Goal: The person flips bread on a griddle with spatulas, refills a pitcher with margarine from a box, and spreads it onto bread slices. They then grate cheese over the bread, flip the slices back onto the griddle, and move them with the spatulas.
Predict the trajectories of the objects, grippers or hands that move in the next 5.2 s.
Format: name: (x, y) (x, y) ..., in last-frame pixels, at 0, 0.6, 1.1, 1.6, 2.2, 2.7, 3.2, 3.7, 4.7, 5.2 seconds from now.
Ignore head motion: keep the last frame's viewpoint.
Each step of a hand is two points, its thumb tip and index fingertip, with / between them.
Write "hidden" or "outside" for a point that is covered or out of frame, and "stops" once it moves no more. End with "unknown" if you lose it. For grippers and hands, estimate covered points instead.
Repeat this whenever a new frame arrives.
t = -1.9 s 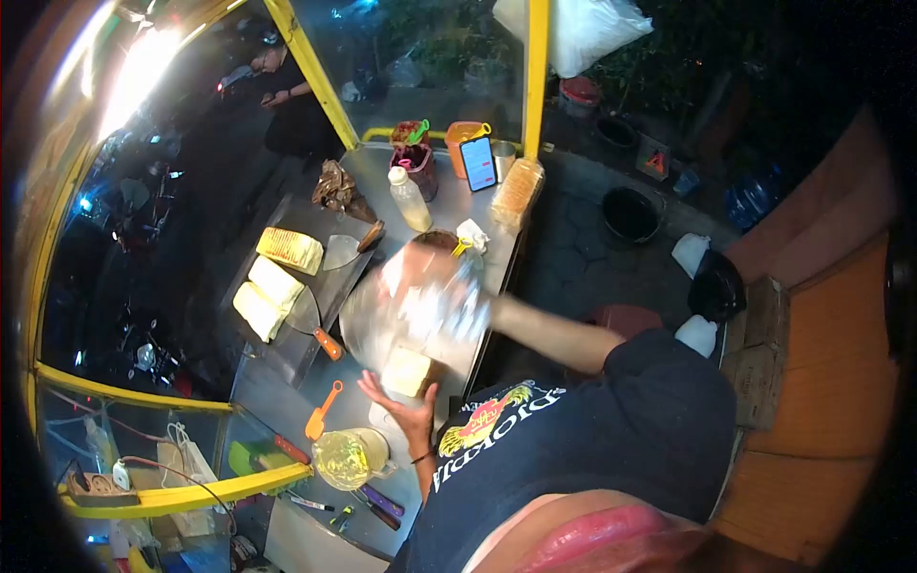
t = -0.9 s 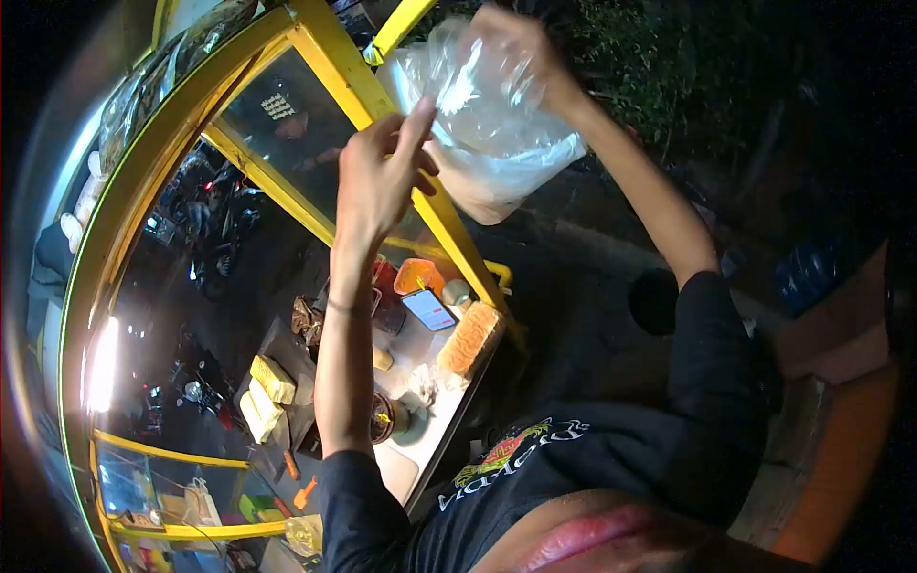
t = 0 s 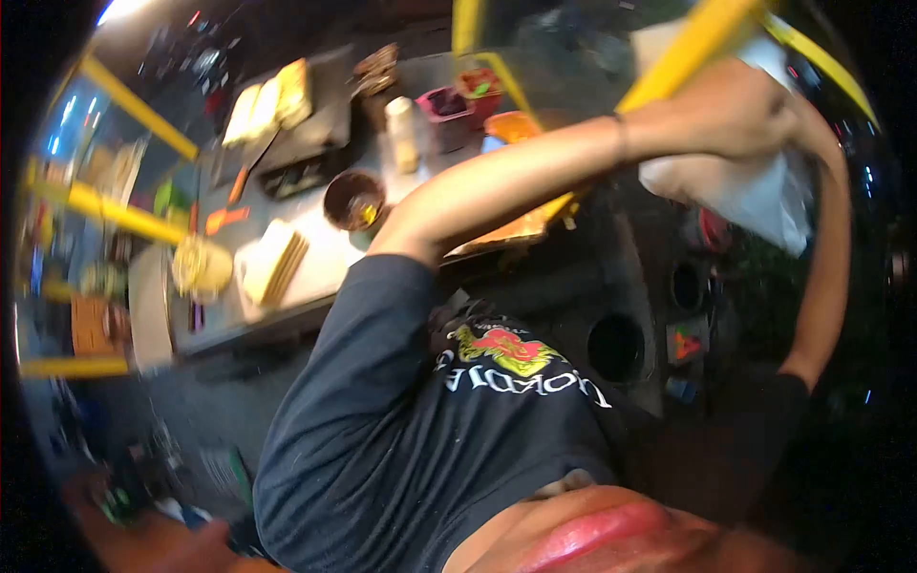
toasted ridged bread loaf: (294, 92) (294, 92) (294, 92) (294, 92) (294, 92) (277, 92) (258, 99) (258, 99) (235, 92) (207, 97)
metal spatula with orange-brown handle: (246, 168) (246, 168) (246, 168) (246, 168) (246, 168) (245, 111) (249, 112) (248, 108) (251, 115) (205, 140)
metal spatula with dark handle: (314, 133) (314, 133) (314, 133) (314, 133) (306, 131) (311, 110) (324, 105) (318, 103) (297, 83) (266, 105)
left hand: (783, 116)/(770, 115) (777, 109)/(764, 112) (667, 144)/(653, 131) (282, 251)/(257, 226) (218, 185)/(245, 185) (236, 121)/(239, 131) (240, 121)/(242, 140) (233, 118)/(235, 135) (233, 130)/(239, 145) (197, 154)/(204, 167)
right hand: (765, 93)/(754, 78) (807, 111)/(798, 90) (792, 113)/(784, 102) (613, 164)/(584, 132) (316, 126)/(330, 120) (319, 86)/(319, 95) (335, 93)/(337, 98) (323, 87)/(330, 91) (303, 99)/(305, 89) (267, 114)/(271, 105)

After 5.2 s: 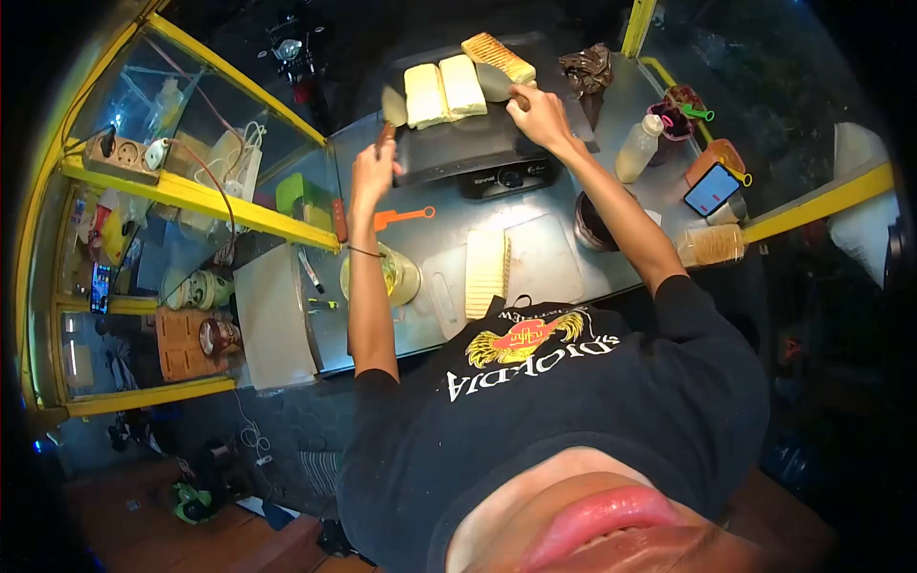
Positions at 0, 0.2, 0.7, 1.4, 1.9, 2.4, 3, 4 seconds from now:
split-open bread loaf: (444, 90) (455, 99) (455, 111) (449, 110) (452, 91) (457, 128) (447, 91) (447, 91)
metal spatula with orange-brown handle: (390, 120) (402, 130) (397, 117) (382, 148) (406, 133) (406, 172) (404, 133) (395, 156)
metal spatula with dark handle: (502, 89) (508, 96) (503, 94) (541, 128) (498, 68) (523, 117) (493, 52) (448, 84)
left hand: (390, 136)/(392, 155) (397, 151)/(396, 172) (387, 133)/(396, 148) (379, 168)/(389, 183) (400, 154)/(409, 172) (398, 204)/(412, 220) (404, 153)/(413, 168) (395, 180)/(413, 191)
right hand: (513, 101)/(512, 90) (517, 112)/(517, 100) (505, 79)/(499, 83) (581, 105)/(569, 112) (492, 69)/(489, 75) (541, 122)/(539, 111) (506, 58)/(509, 46) (452, 85)/(462, 74)

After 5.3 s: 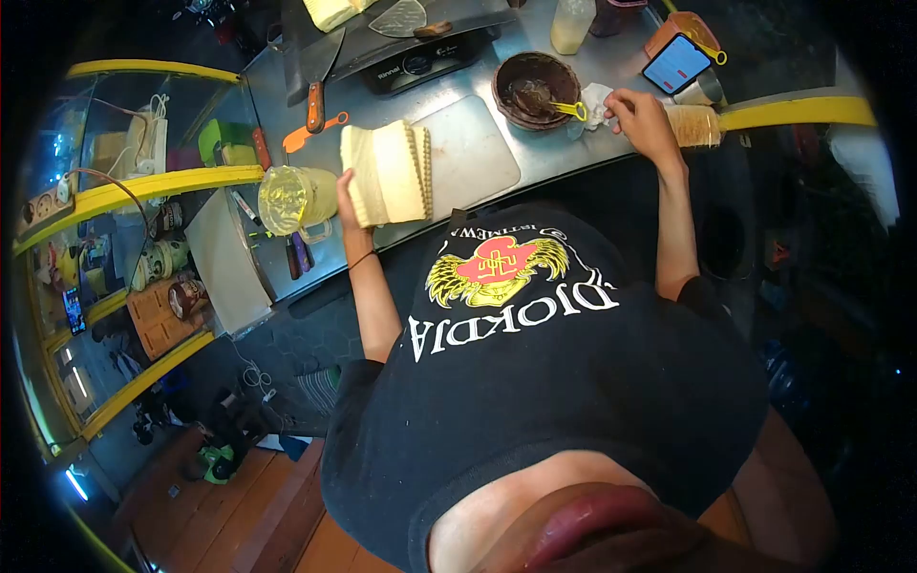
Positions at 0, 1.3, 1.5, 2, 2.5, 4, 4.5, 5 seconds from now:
untoasted ridged bread loaf: (387, 173) (400, 172) stops
chocolate-coated yellow spreader: (560, 106) (560, 106) (560, 108) (557, 97) (567, 92) (569, 81) stops
crumpled white tissue: (596, 105) (574, 101) (590, 109) stops
left hand: (348, 167)/(363, 150) (479, 135)/(441, 110) (540, 129)/(497, 83) (571, 122)/(536, 71) (549, 119)/(515, 80) (313, 237)/(295, 236) (322, 237)/(286, 221) (309, 242)/(276, 232)
right hand: (608, 98)/(609, 101) (606, 94)/(611, 96) (581, 95)/(598, 101) (565, 100)/(575, 91) (592, 92)/(602, 89) (273, 217)/(281, 204) (283, 202)/(287, 194) (281, 219)/(284, 226)

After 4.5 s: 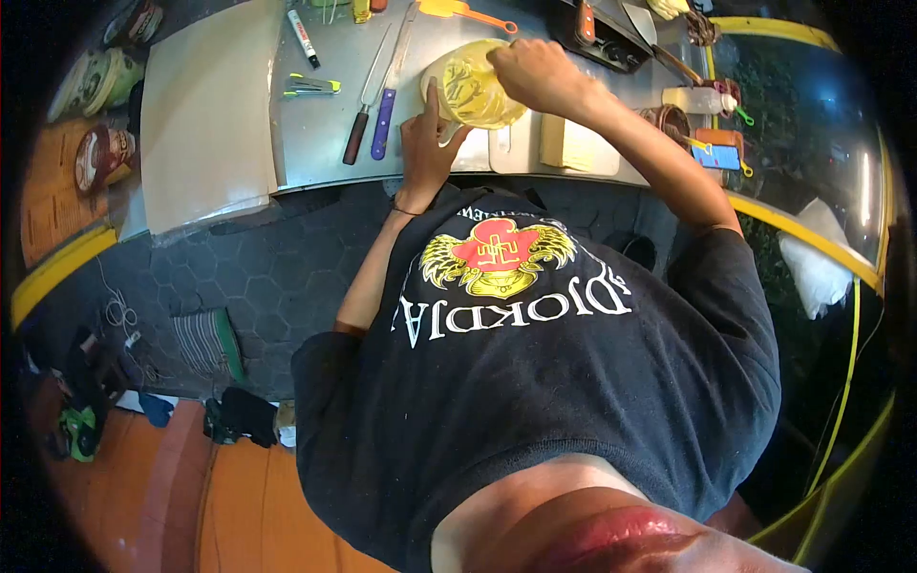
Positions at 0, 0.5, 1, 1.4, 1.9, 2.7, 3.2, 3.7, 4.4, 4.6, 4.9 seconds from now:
untoasted ridged bread loaf: (577, 146) (577, 146) (577, 146) (577, 146) (577, 146) (545, 111) (542, 112) (550, 117) (553, 118) (558, 119) (574, 125)
clear margarine pitcher: (474, 86) (465, 88) (483, 97) (476, 85) (456, 71) stops
yellow plastic margarine spreader: (480, 77) (470, 86) (516, 106) (590, 120) (657, 141) (579, 105) (560, 140) (586, 99) (579, 156) (572, 158) (602, 116)
left hand: (471, 128)/(433, 81) (471, 126)/(433, 85) (487, 134)/(456, 94) (494, 127)/(467, 105) (509, 137)/(481, 126) (519, 91)/(544, 88) (512, 87)/(536, 79) (524, 90)/(541, 79) (520, 99)/(540, 93) (531, 96)/(547, 92) (554, 103)/(563, 94)
right hand: (510, 66)/(512, 61) (493, 81)/(481, 90) (558, 119)/(553, 114) (485, 84)/(472, 86) (679, 161)/(662, 150) (612, 132)/(603, 116) (600, 152)/(586, 143) (620, 121)/(609, 106) (615, 165)/(607, 153) (610, 172)/(598, 161) (625, 145)/(617, 127)

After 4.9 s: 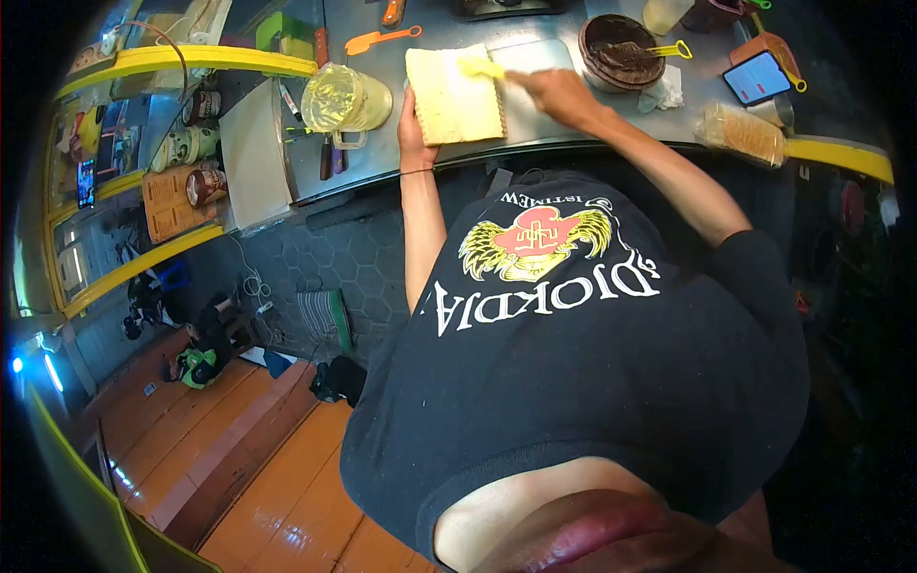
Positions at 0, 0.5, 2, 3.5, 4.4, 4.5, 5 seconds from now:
metal spatula with orange-brown handle: (393, 10) (393, 10) (393, 10) outside outside outside outside
yellow plastic margarine spreader: (494, 70) (500, 122) (504, 66) (323, 113) stops
left hand: (410, 88)/(431, 72) (406, 86)/(422, 69) (410, 86)/(426, 63) outside/(406, 3) outside outside outside
right hand: (536, 89)/(511, 73) (534, 119)/(521, 109) (525, 75)/(520, 79) outside outside outside outside

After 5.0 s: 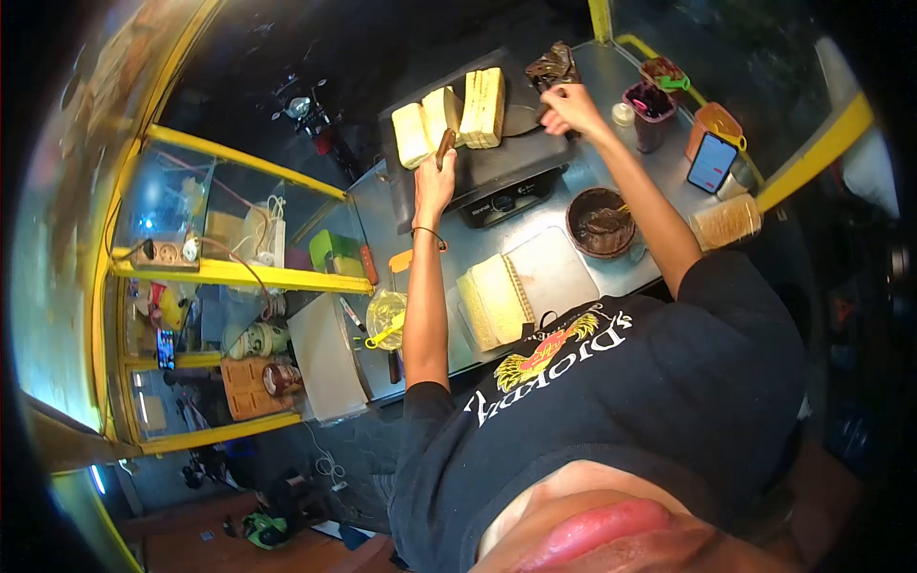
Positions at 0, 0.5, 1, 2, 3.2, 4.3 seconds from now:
toasted ridged bread loaf: (483, 107) (483, 107) (472, 95) (457, 94) stops
split-open bread loaf: (427, 126) (427, 126) (427, 126) (427, 126) (443, 156) (426, 146)
metal spatula with orange-brown handle: (449, 132) (458, 131) (457, 119) (377, 154) (398, 174) (389, 193)
metal spatula with dark handle: (527, 119) (540, 113) (481, 73) (487, 64) (480, 136) (498, 143)
left hand: (450, 145)/(449, 155) (462, 143)/(455, 153) (464, 123)/(461, 137) (387, 168)/(397, 180) (403, 190)/(416, 201) (397, 210)/(407, 223)
right hand: (541, 89)/(541, 97) (550, 88)/(551, 96) (490, 84)/(487, 74) (511, 73)/(510, 68) (479, 118)/(476, 123) (523, 103)/(521, 113)

